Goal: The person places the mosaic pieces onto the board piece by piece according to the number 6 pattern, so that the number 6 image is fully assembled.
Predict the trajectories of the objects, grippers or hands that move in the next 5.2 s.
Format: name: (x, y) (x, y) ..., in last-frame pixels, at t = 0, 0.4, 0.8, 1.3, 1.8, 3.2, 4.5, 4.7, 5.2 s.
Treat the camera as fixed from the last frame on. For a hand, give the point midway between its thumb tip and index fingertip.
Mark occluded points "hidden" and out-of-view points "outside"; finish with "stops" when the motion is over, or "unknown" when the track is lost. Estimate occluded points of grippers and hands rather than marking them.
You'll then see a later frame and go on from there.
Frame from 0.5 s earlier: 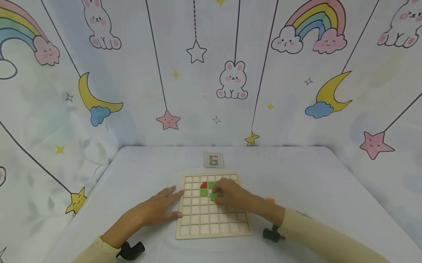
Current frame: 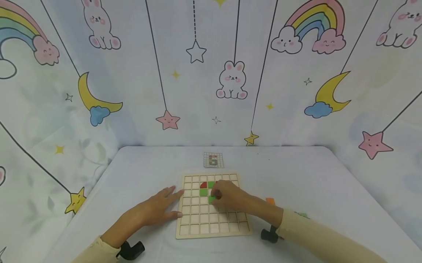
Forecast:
orange square tile: (270, 201) (270, 201) (270, 201) (270, 201) (270, 201) (269, 199) (216, 194) (210, 195) (204, 199)
right hand: (213, 201) (213, 203) (217, 200) (241, 192) (266, 195) (272, 202) (218, 195) (212, 197) (204, 202)

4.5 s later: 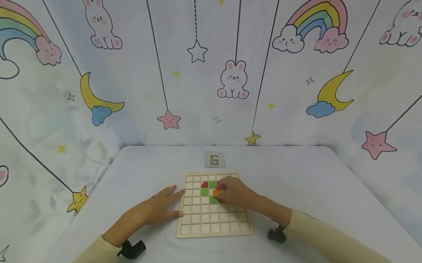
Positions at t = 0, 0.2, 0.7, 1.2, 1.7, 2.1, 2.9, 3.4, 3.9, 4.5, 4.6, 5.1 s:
orange square tile: (217, 194) (211, 195) (205, 198) stops
green square tile: (305, 217) (305, 217) (305, 217) (305, 217) (305, 217) (305, 217) (305, 217) (305, 217) (304, 216) (303, 214) (301, 213) (280, 204)
right hand: (219, 195) (212, 197) (205, 201) (205, 203) (207, 203) (233, 192) (298, 199) (304, 212) (304, 218) (302, 216) (301, 215) (280, 206)

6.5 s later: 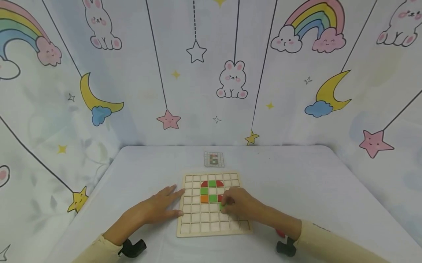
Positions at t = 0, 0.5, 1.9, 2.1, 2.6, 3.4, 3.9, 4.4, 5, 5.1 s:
orange square tile: (274, 215) (274, 215) (274, 215) (274, 215) (274, 215) (272, 211) (252, 201) (224, 198) (205, 203) (204, 205)
right hand: (223, 210) (224, 211) (267, 203) (271, 207) (275, 214) (273, 214) (252, 203) (224, 202) (205, 207) (204, 208)

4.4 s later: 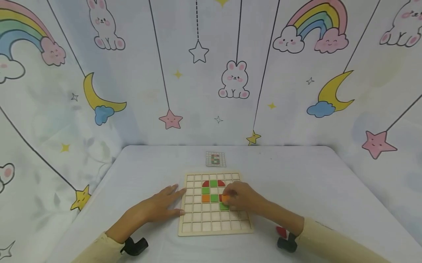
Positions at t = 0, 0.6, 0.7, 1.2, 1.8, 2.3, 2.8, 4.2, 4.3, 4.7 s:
orange square tile: (225, 198) (206, 203) (206, 204) stops
red quarter-circle tile: (310, 232) (310, 232) (310, 232) (310, 232) (310, 232) (310, 232) (310, 232) (307, 223) (304, 221) (275, 211)
right hand: (225, 201) (206, 207) (205, 208) (205, 210) (211, 207) (257, 199) (301, 214) (307, 227) (304, 224) (275, 216)

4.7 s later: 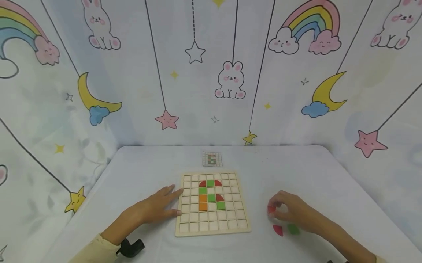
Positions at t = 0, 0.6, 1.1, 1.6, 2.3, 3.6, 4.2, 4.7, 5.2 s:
red quarter-circle tile: (272, 210) (229, 212) (223, 213) stops
green square tile: (293, 229) (293, 229) (293, 229) (293, 229) (293, 229) (293, 229) (293, 229) (294, 227) (289, 221)
right hand: (271, 215) (228, 217) (222, 219) (222, 221) (223, 219) (282, 213) (293, 229) (294, 229) (288, 223)

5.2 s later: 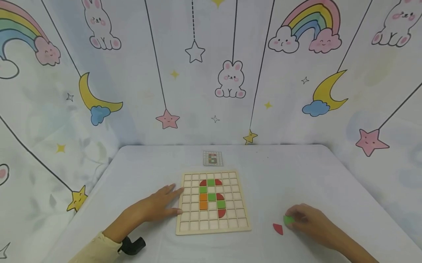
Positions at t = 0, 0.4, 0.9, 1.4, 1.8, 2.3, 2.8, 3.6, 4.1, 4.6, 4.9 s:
green square tile: (289, 220) (270, 207) (238, 205) (217, 212) (213, 215) stops
right hand: (289, 222) (270, 209) (237, 208) (215, 215) (214, 218) (213, 219) (213, 218) (261, 207) (277, 227) stops

